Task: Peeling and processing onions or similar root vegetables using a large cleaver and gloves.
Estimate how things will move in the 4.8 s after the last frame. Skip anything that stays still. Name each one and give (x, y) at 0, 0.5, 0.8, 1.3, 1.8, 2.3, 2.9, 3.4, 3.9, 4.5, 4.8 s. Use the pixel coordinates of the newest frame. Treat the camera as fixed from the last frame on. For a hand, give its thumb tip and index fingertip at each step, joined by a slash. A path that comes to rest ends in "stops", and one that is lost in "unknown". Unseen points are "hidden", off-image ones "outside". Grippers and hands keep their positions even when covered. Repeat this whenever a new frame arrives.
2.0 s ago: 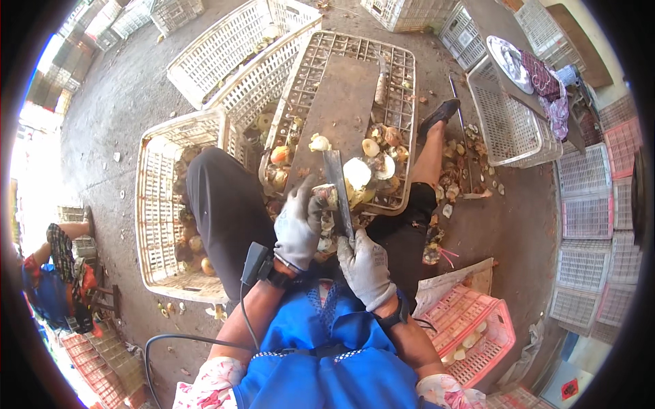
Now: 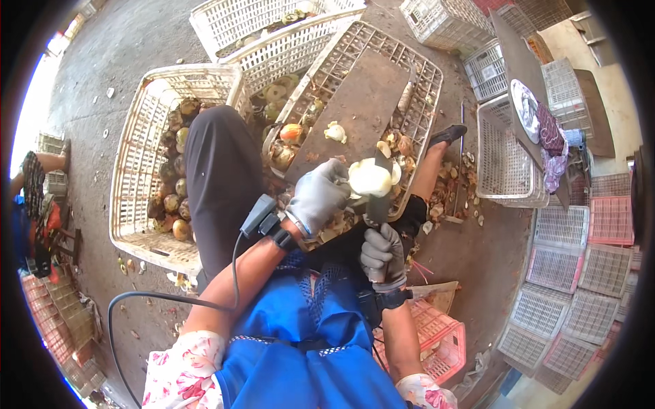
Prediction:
large steel cleaver: (380, 201) (419, 215) (403, 230) (478, 358) (453, 270) (372, 115) (352, 129) (353, 167) (332, 188) (319, 189) (318, 157)
pale white onion: (369, 178) (426, 185) (406, 195) (491, 344) hidden hidden hidden hidden hidden hidden hidden
yellowish onion: hidden hidden hidden hidden hidden hidden (160, 178) (327, 172) (315, 165) stops
left hand: (343, 185)/(341, 175) (347, 193)/(343, 172) (375, 209)/(383, 190) (297, 177)/(300, 139) (160, 186)/(160, 179) (232, 226)/(232, 216) (166, 186)/(156, 164) (335, 201)/(331, 151) (321, 187)/(306, 147) (319, 190)/(308, 149) (324, 194)/(312, 152)
right hand: (382, 226)/(383, 238) (423, 238)/(421, 230) (408, 255)/(402, 247) (458, 360)/(459, 350) (464, 297)/(457, 295) (363, 147)/(360, 160) (338, 162)/(336, 166) (344, 212)/(352, 201) (357, 250)/(363, 219) (357, 245)/(359, 215) (338, 192)/(341, 176)

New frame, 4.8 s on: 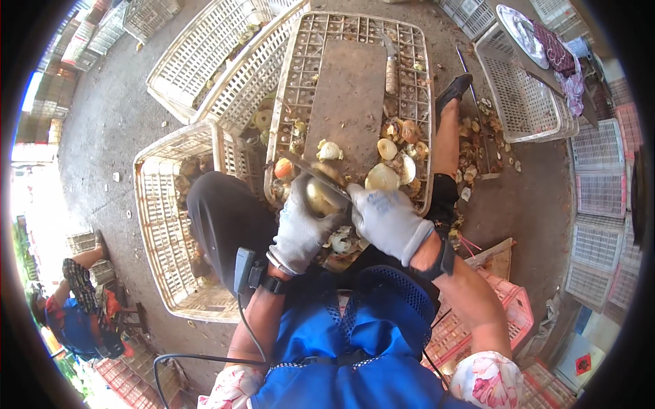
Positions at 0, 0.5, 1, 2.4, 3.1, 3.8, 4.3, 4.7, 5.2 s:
large steel cleaver: (322, 181) (361, 193) (366, 213) (342, 171) (377, 183) (358, 186) (350, 162) (349, 159) (371, 155)
yellowish onion: (324, 191) (341, 199) (323, 213) (318, 216) (342, 195) (337, 184) (336, 173) (336, 169) (355, 155)
left hand: (341, 216)/(315, 177) (321, 212)/(342, 171) (340, 228)/(315, 191) (331, 218)/(302, 192) (316, 203)/(314, 182) (323, 185)/(319, 172) (321, 184)/(320, 161) (313, 171)/(312, 156) (327, 163)/(332, 157)
right hand: (354, 210)/(354, 191) (370, 238)/(377, 233) (392, 267)/(392, 243) (356, 207)/(357, 202) (376, 232)/(382, 234) (360, 231)/(366, 224) (358, 205)/(361, 205) (356, 206)/(362, 205) (387, 190)/(379, 192)

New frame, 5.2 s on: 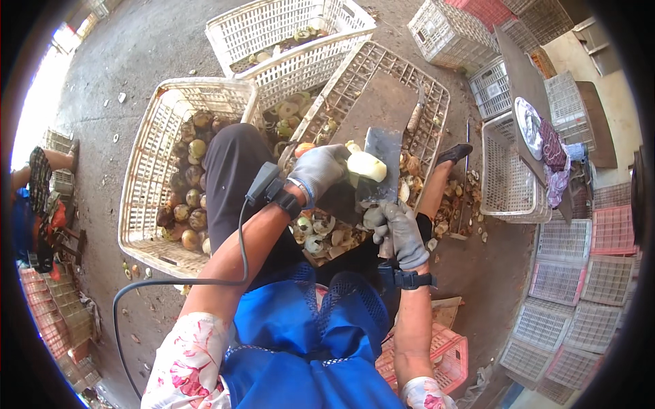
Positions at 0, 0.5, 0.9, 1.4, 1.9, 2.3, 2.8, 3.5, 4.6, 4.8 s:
large steel cleaver: (381, 170) (411, 192) (402, 213) (382, 222) (370, 232) (372, 231) (379, 225) (376, 239) (472, 368) (470, 345)
yellowish onion: (366, 167) (414, 169) (404, 187) (388, 191) (373, 203) (376, 204) (380, 206) (373, 217) (484, 358) hidden
left hand: (338, 165)/(343, 162) (346, 175)/(348, 171) (384, 202)/(383, 164) (365, 211)/(372, 166) (347, 209)/(357, 180) (355, 212)/(355, 185) (350, 215)/(351, 192) (336, 195)/(346, 193) (233, 146)/(240, 130) (156, 164)/(157, 152)
right hand: (384, 203)/(376, 203) (418, 215)/(419, 232) (410, 239)/(414, 258) (396, 245)/(406, 268) (385, 259)/(394, 269) (387, 256)/(393, 272) (389, 254)/(391, 282) (386, 260)/(385, 288) (462, 377)/(454, 376) (437, 363)/(427, 359)

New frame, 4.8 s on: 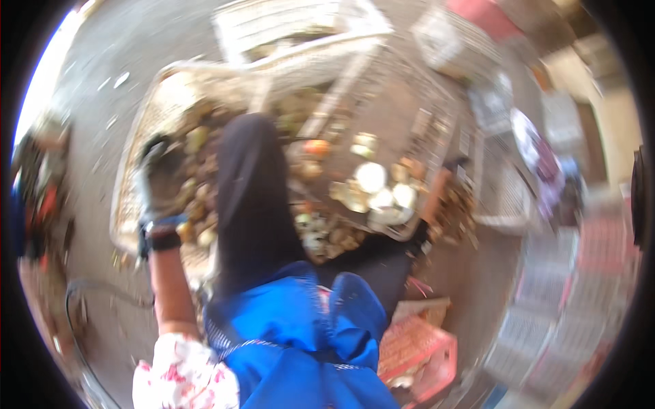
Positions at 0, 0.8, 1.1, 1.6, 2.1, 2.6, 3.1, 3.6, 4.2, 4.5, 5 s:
large steel cleaver: (465, 340) (443, 215) (406, 201) (377, 177) (377, 190) (379, 192) (380, 191) (360, 217) (363, 171) (370, 187) (383, 195)
dark reddish-brown onion: hidden hidden (198, 183) (303, 157) (337, 188) (342, 189) (343, 191) (344, 192) (343, 191) (343, 199) (343, 182)
left hand: (159, 152)/(161, 138) (232, 198)/(216, 186) (189, 180)/(192, 176) (307, 168)/(297, 134) (346, 210)/(329, 167) (349, 211)/(334, 168) (361, 208)/(346, 175) (350, 209)/(338, 173) (352, 214)/(343, 174) (340, 223)/(355, 178) (347, 204)/(344, 169)
right hand: (431, 359)/(420, 355) (428, 260)/(425, 259) (388, 244)/(389, 236) (378, 206)/(381, 197) (372, 229)/(371, 228) (372, 233)/(375, 235) (388, 240)/(389, 231) (384, 272)/(388, 240) (365, 204)/(367, 201) (365, 219)/(365, 222) (371, 236)/(368, 238)

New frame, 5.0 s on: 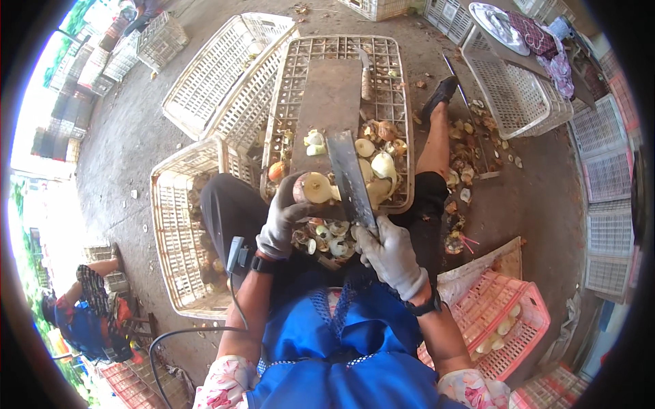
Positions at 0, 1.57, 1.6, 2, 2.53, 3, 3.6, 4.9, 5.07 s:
large steel cleaver: (351, 182) (344, 151) (343, 153) (340, 144) (344, 150) (342, 150) (355, 178) (346, 189) (347, 207)
dark reddish-brown onion: (312, 189) (207, 88) (203, 88) hidden hidden hidden (204, 121) stops
small orange-skinned onion: hidden hidden hidden hidden hidden (226, 213) (323, 190) (323, 205) (314, 179)
left hand: (317, 210)/(309, 177) (188, 117)/(182, 106) (181, 125)/(175, 112) (215, 248)/(215, 247) (241, 202)/(234, 199) (223, 211)/(222, 208) (332, 199)/(312, 173) (322, 209)/(326, 179) (310, 202)/(304, 162)
right hand: (357, 229)/(359, 231) (345, 190)/(348, 193) (344, 189)/(346, 193) (349, 186)/(352, 182) (352, 193)/(358, 188) (346, 200)/(348, 193) (374, 228)/(376, 217) (357, 231)/(364, 233) (357, 248)/(365, 244)

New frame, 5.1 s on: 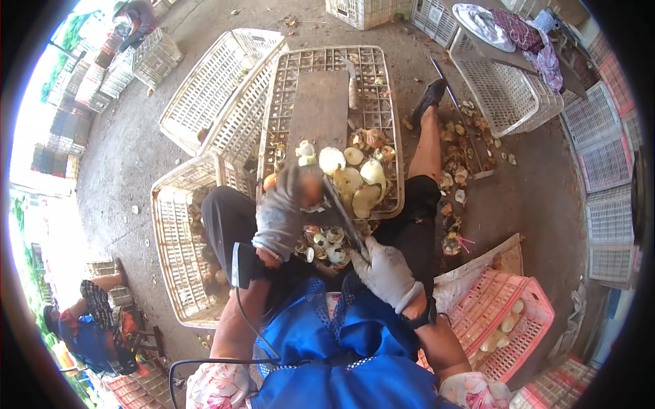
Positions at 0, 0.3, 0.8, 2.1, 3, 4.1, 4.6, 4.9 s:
large steel cleaver: (342, 213) (348, 212) (343, 224) (337, 196) (325, 195) (343, 193) (344, 195) (435, 210)
small orange-skinned onion: (309, 188) (314, 200) (321, 201) (314, 203) (318, 215) (324, 205) (330, 194) (434, 184)
left hand: (306, 211)/(299, 171) (322, 209)/(300, 189) (325, 216)/(309, 192) (303, 198)/(300, 192) (323, 212)/(311, 183) (312, 208)/(309, 196) (319, 191)/(315, 189) (320, 198)/(316, 194)
right hand: (353, 252)/(361, 248) (369, 260)/(371, 243) (377, 264)/(377, 243) (347, 243)/(352, 243) (334, 239)/(343, 238) (355, 231)/(360, 239) (368, 220)/(376, 238) (446, 243)/(452, 265)

